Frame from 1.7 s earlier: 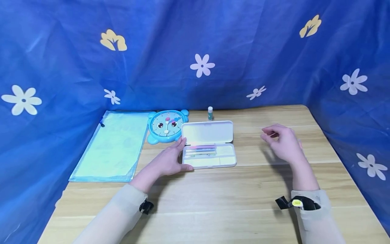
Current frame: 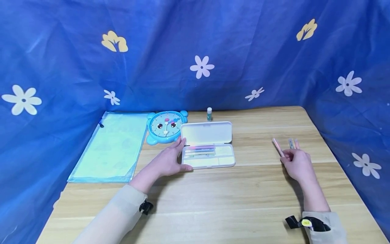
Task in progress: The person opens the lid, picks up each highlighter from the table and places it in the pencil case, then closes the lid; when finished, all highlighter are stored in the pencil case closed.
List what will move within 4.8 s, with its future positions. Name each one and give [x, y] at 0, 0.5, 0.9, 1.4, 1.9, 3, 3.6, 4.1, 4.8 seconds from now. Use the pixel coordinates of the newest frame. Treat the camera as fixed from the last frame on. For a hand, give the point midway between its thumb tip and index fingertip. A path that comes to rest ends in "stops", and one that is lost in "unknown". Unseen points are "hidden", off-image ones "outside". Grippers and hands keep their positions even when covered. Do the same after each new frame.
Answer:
peach highlighter: [281, 152] [270, 143] [245, 142] [209, 153] [198, 162] [200, 164] stops
right hand: [273, 156] [262, 147] [237, 145] [204, 155] [193, 163] [205, 151] [249, 138] [279, 143] [284, 154]

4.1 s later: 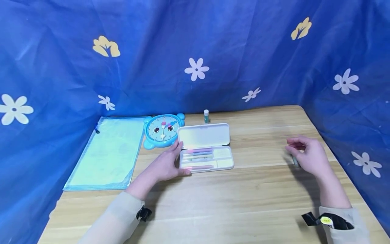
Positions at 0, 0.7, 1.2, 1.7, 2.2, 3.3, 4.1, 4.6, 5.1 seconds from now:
pale blue-green highlighter: [294, 156] [293, 152] [289, 153] [284, 145] [267, 138] [215, 146] [197, 159] [197, 164] [197, 165]
right hand: [277, 144] [283, 155] [281, 157] [279, 148] [263, 141] [210, 147] [192, 161] [193, 165] [193, 166]

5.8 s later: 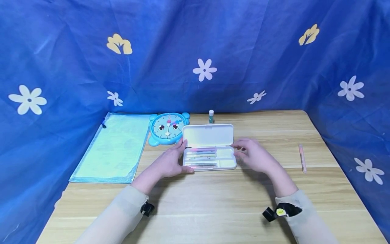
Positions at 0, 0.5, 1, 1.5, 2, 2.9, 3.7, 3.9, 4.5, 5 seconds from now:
pink highlighter: [302, 158] [302, 158] [302, 158] [303, 158] [303, 157] [293, 138] [251, 134] [244, 135] [210, 144] [202, 160]
right hand: [223, 150] [255, 144] [281, 147] [295, 156] [293, 163] [288, 146] [249, 140] [238, 140] [208, 148] [199, 161]

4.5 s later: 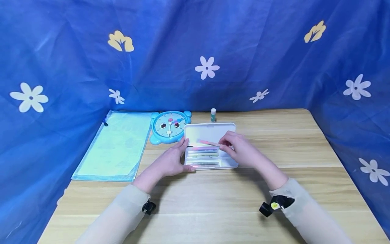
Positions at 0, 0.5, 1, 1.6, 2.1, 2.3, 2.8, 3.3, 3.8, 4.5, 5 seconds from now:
white hinged pencil case: [211, 146] [211, 146] [211, 146] [211, 146] [211, 146] [211, 146] [211, 146] [211, 147] [211, 148] [211, 151] [212, 154]
pink highlighter: [212, 144] [204, 160] stops
right hand: [210, 147] [200, 160] [201, 160] [221, 137] [227, 123] [224, 125] [223, 129] [223, 131] [223, 132] [224, 136] [225, 142]

